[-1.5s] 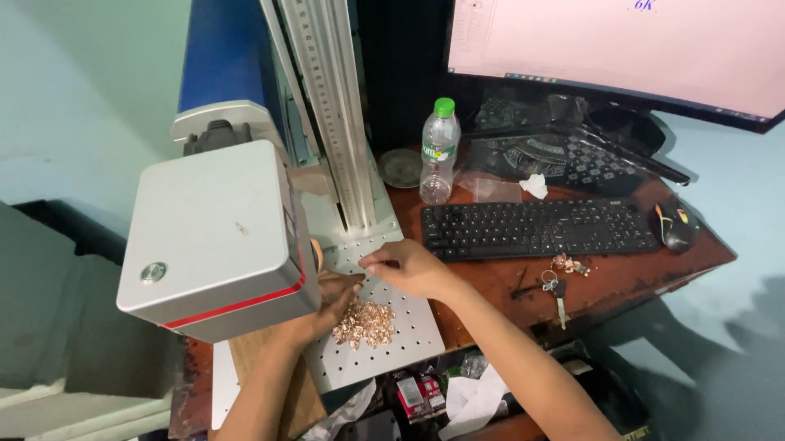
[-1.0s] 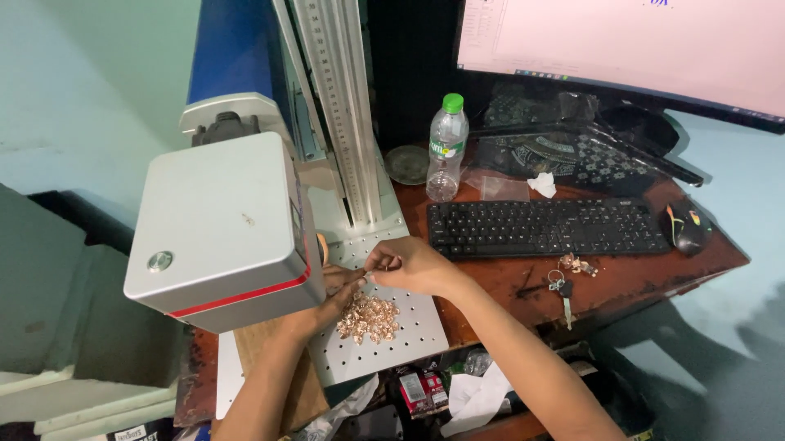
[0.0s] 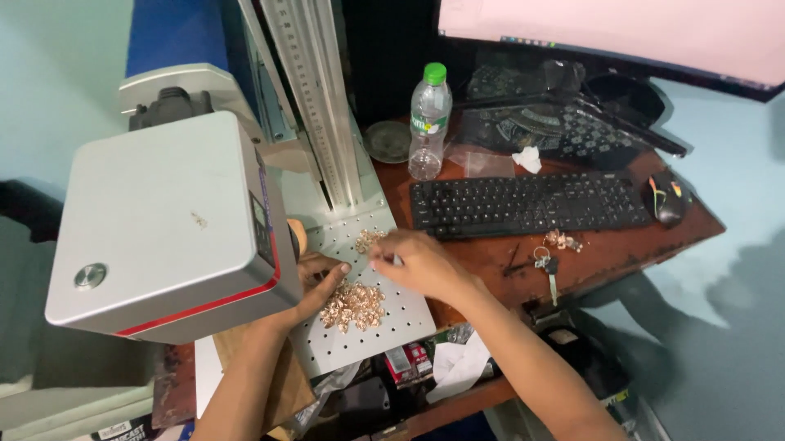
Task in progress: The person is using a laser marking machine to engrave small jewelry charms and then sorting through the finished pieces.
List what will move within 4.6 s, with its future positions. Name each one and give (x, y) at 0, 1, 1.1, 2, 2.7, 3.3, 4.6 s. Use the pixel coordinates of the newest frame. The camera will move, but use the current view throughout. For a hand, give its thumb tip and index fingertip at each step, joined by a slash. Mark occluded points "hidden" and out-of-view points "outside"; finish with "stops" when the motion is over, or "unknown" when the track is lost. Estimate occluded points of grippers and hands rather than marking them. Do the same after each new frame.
small rose-gold charm: hidden (342, 281) (347, 273) (352, 263) (372, 237) (377, 235) hidden
left hand: (347, 269)/(347, 273) (346, 262)/(347, 267) (345, 263)/(350, 262) (343, 265)/(341, 257) (344, 268)/(344, 269) (343, 271)/(342, 275) (350, 275)/(349, 282)
right hand: (374, 269)/(373, 265) (349, 289)/(346, 287) (348, 280)/(350, 279) (358, 265)/(350, 250) (378, 240)/(376, 233) (382, 237)/(379, 235) (380, 303)/(372, 293)

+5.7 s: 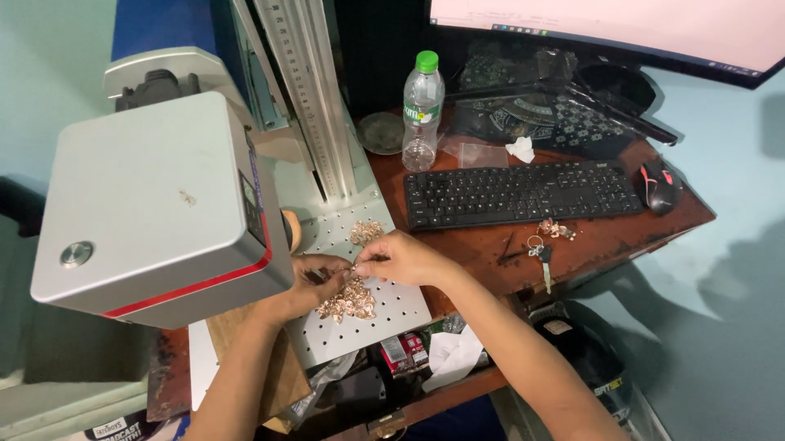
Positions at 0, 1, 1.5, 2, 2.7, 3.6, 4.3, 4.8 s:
small orange clay bowl: (291, 229) (291, 229) (291, 229) (291, 229) (289, 222) (449, 255) stops
small rose-gold charm: (353, 266) (347, 255) (343, 254) (357, 233) hidden hidden hidden hidden
left hand: (352, 278)/(355, 272) (343, 262)/(344, 253) (344, 256)/(341, 248) (341, 257)/(337, 236) (321, 243)/(330, 234) (341, 264)/(346, 241) (342, 254)/(343, 246) (340, 256)/(346, 248)
right hand: (360, 272)/(356, 270) (354, 263)/(351, 255) (348, 259)/(345, 246) (363, 239)/(360, 226) (291, 221)/(295, 260) (468, 285)/(465, 267) (345, 300)/(350, 290) (351, 280)/(345, 268)

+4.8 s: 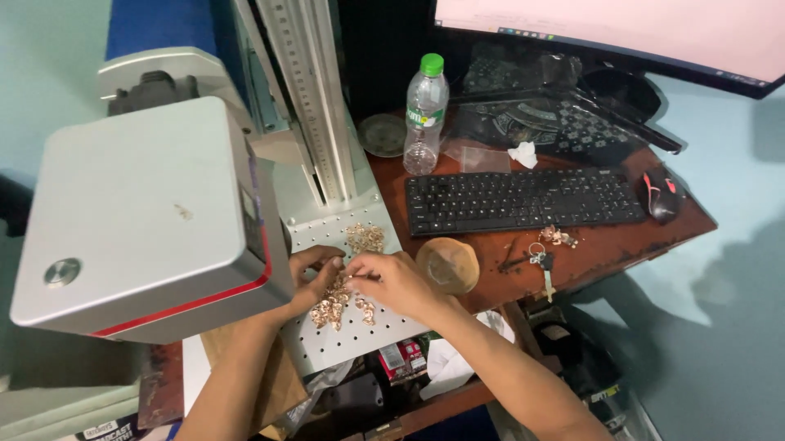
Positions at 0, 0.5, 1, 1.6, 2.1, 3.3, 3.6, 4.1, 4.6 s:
small rose-gold charm: (346, 276) (349, 267) (351, 271) (350, 280) (354, 266) (405, 416) (402, 430) (406, 434) (407, 439)
left hand: (340, 262)/(346, 254) (341, 273)/(345, 260) (342, 288)/(340, 289) (348, 292)/(346, 283) (359, 280)/(359, 263) (396, 417)/(419, 407) (393, 431)/(411, 419) (396, 427)/(416, 430) (403, 427)/(423, 439)
right hand: (351, 287)/(346, 275) (355, 269)/(352, 259) (362, 272)/(354, 261) (358, 287)/(352, 271) (346, 266)/(352, 238) (407, 404)/(405, 401) (399, 416)/(403, 413) (401, 420)/(401, 421) (408, 428)/(401, 433)

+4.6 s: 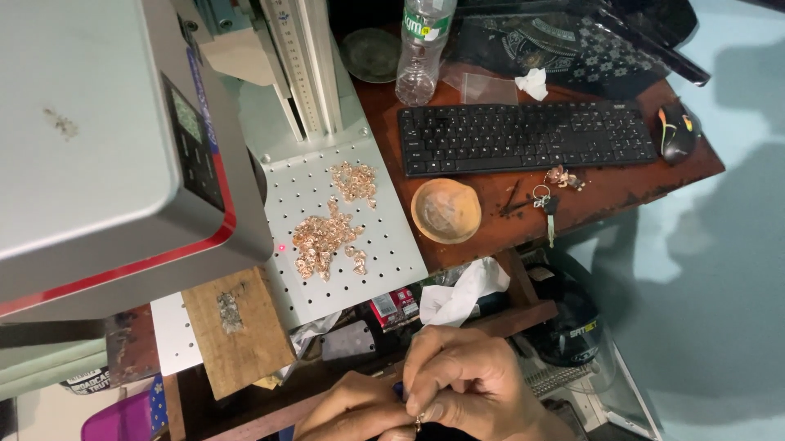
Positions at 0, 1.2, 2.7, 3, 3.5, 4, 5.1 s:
small rose-gold charm: (418, 419) (384, 278) hidden hidden hidden hidden hidden
left hand: (415, 409)/(435, 415) (327, 356)/(332, 334) (317, 213)/(325, 191) (314, 226)/(330, 211) (311, 230)/(334, 227) (314, 235)/(333, 225) (334, 242)/(338, 236)
right hand: (421, 408)/(410, 409) (391, 279)/(384, 276) (348, 194)/(345, 187) (354, 210)/(339, 214) (366, 207)/(347, 203) (349, 238)/(349, 228) (339, 238)/(340, 234)

